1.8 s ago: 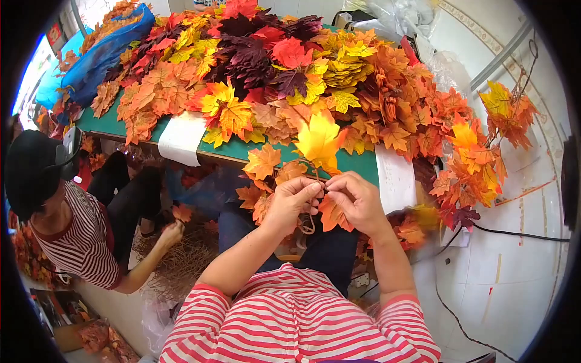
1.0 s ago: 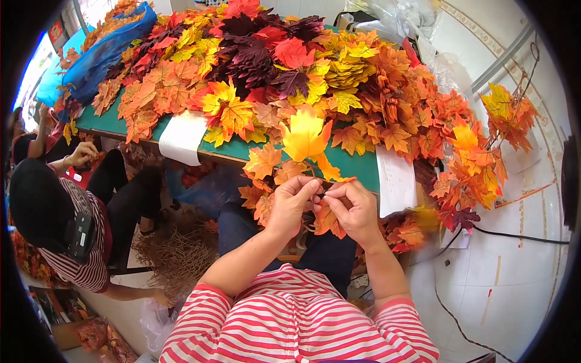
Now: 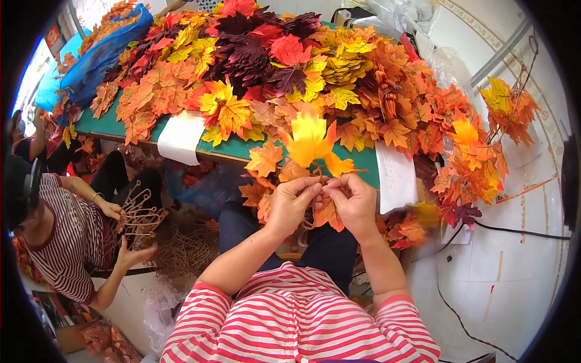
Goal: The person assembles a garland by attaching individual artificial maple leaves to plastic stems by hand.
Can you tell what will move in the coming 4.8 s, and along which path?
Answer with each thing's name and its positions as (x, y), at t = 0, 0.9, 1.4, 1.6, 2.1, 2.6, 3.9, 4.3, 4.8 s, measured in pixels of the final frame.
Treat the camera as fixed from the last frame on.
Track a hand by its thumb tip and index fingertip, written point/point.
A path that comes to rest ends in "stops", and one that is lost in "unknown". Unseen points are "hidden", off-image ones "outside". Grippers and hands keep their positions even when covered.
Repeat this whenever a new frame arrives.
maple leaf garland with brown stem: (283, 186) (282, 187) (294, 190) (294, 197) (300, 199) (311, 200) (301, 208) (292, 221) (300, 223)
yellow and orange leaf sprig: (320, 171) (308, 166) (309, 173) (308, 180) (316, 176) (331, 163) (288, 177) hidden hidden
left hand: (318, 184)/(323, 178) (324, 207)/(321, 182) (308, 210)/(316, 191) (309, 212)/(318, 195) (314, 211)/(316, 192) (311, 217)/(305, 184) (309, 196)/(312, 188) (288, 194)/(290, 198) (282, 212)/(279, 209)
right hand: (330, 186)/(335, 184) (327, 175)/(326, 171) (322, 185)/(319, 181) (322, 187)/(320, 184) (325, 185)/(322, 181) (341, 165)/(336, 162) (313, 203)/(318, 179) (294, 201)/(297, 194) (295, 213)/(295, 210)

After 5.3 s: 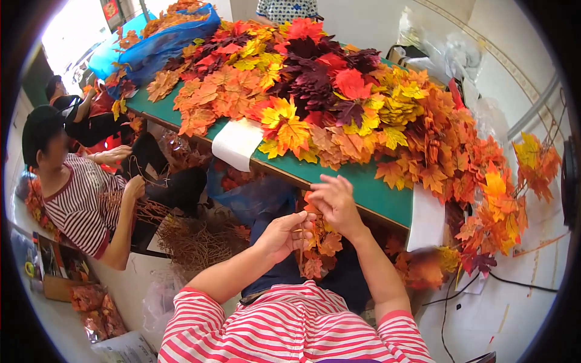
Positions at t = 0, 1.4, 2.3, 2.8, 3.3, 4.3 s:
maple leaf garland with brown stem: (316, 238) (320, 227) (329, 230) (329, 231) (332, 230) (336, 229)
purple and orange leaf sprig: hidden (346, 228) (345, 239) (345, 239) (351, 243) (344, 247)
left hand: (303, 214)/(313, 219) (316, 201)/(329, 201) (332, 213)/(343, 212) (334, 217)/(344, 216) (341, 227)/(349, 222) (344, 232)/(349, 226)
right hand: (315, 204)/(313, 199) (351, 220)/(357, 216) (342, 227)/(351, 220) (343, 228)/(350, 221) (348, 230)/(356, 227) (349, 234)/(355, 231)

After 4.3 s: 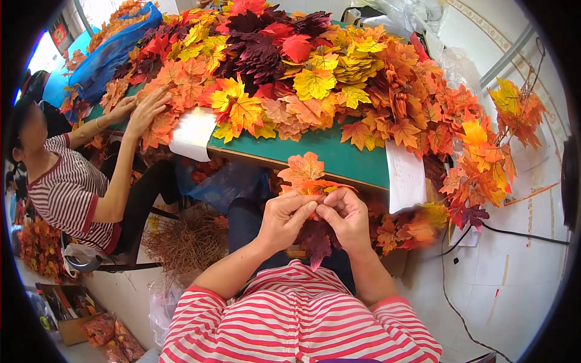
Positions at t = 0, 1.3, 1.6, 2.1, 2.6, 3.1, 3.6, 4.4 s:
maple leaf garland with brown stem: (305, 204) (304, 204) (309, 209) (306, 208) (298, 194) (290, 182) (298, 184) (315, 187)
purple and orange leaf sprig: (318, 222) (318, 222) (328, 208) (320, 205) (302, 179) (303, 169) (311, 171) (326, 176)
left hand: (314, 206)/(319, 198) (307, 199)/(315, 194) (305, 203)/(313, 185) (307, 207)/(312, 204) (297, 183)/(301, 179) (286, 177)/(290, 173) (290, 176)/(295, 172) (306, 177)/(310, 174)
right hand: (321, 207)/(327, 203) (318, 200)/(323, 197) (326, 185)/(330, 181) (319, 192)/(318, 181) (310, 194)/(308, 168) (351, 113)/(350, 108) (378, 105)/(385, 92) (431, 84)/(430, 85)

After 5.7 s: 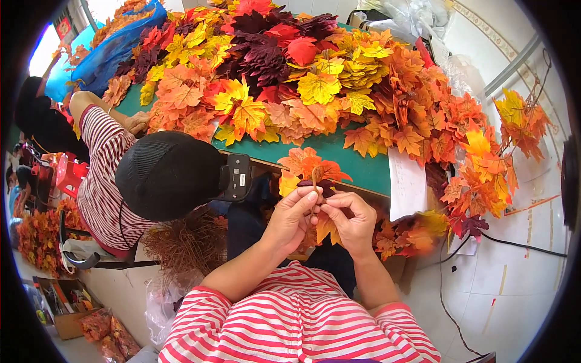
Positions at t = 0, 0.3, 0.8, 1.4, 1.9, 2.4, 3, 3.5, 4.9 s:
maple leaf garland with brown stem: (310, 195) (313, 195) (315, 196) (324, 200) (323, 202) (325, 200) (318, 202) (316, 191) (300, 181)
purple and orange leaf sprig: (323, 181) (324, 182) (319, 184) (317, 182) (322, 184) (322, 179) (308, 179) (301, 178) (289, 172)
orange leaf sprig: (329, 227) (330, 227) (331, 230) (331, 233) (335, 226) (347, 208) hidden hidden (328, 170)
left hand: (311, 194)/(318, 189) (315, 195)/(320, 190) (317, 199)/(325, 195) (327, 204)/(330, 201) (326, 209)/(332, 200) (316, 206)/(327, 195) (311, 195)/(320, 192) (317, 189)/(323, 186) (301, 179)/(313, 173)
right hand: (326, 206)/(330, 202) (328, 206)/(332, 203) (329, 206)/(334, 202) (334, 211)/(339, 205) (333, 208)/(337, 204) (344, 187)/(345, 185) (324, 191)/(325, 175) (331, 186)/(329, 163) (370, 148)/(374, 137)

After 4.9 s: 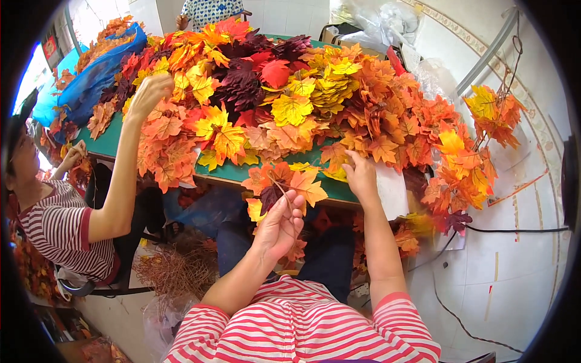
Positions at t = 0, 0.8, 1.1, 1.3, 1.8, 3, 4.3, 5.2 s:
maple leaf garland with brown stem: (281, 200) (264, 198) (269, 196) (276, 199) (278, 201) (278, 206) (281, 207) (286, 205)
purple and orange leaf sprig: (271, 192) (246, 191) (269, 184) (275, 186) (271, 193) (262, 197) (266, 198) (268, 193)
orange leaf sprig: (307, 187) (278, 179) (304, 173) (310, 175) (306, 173) (305, 187) (311, 191) (316, 196)
yellow leaf sprig: (329, 171) (331, 175) (323, 210) (323, 210) (327, 196) (324, 225) (321, 226) (322, 232)
left hand: (282, 198)/(293, 191) (256, 191)/(263, 184) (290, 189)/(296, 184) (298, 193)/(305, 188) (292, 192)/(299, 188) (299, 201)/(299, 195) (303, 204)/(303, 199) (304, 207)/(308, 198)
right hand: (347, 162)/(350, 150) (335, 172)/(336, 161) (316, 202)/(314, 184) (314, 205)/(312, 186) (318, 203)/(318, 193) (314, 209)/(317, 204) (314, 213)/(315, 205) (320, 215)/(320, 210)

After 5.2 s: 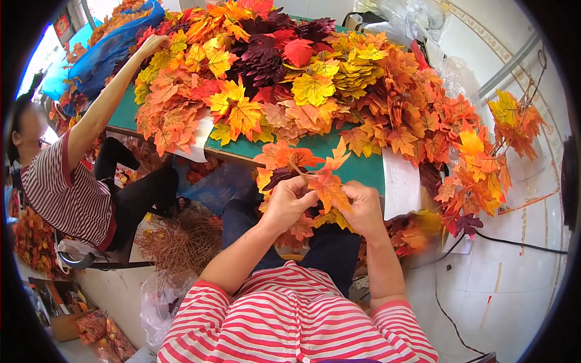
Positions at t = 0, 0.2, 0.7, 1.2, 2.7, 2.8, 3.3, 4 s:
maple leaf garland with brown stem: (300, 186) (301, 186) (300, 187) (298, 187) (312, 192) stops
orange leaf sprig: (331, 180) (330, 179) (333, 180) (327, 171) (323, 199) (323, 199) (323, 190) (325, 192)
yellow leaf sprig: (334, 218) (333, 218) (329, 222) (324, 220) (309, 228) (309, 228) (332, 203) hidden
left hand: (318, 191)/(323, 182) (317, 193)/(324, 184) (321, 193)/(325, 184) (317, 187)/(319, 179) (316, 206)/(323, 193) (316, 207)/(323, 193) (311, 196)/(316, 183) (311, 199)/(315, 192)
right hand: (334, 200)/(334, 195) (332, 200)/(334, 195) (330, 202)/(331, 198) (325, 201)/(326, 195) (324, 213)/(324, 205) (324, 213)/(324, 205) (324, 205)/(326, 198) (322, 211)/(323, 205)

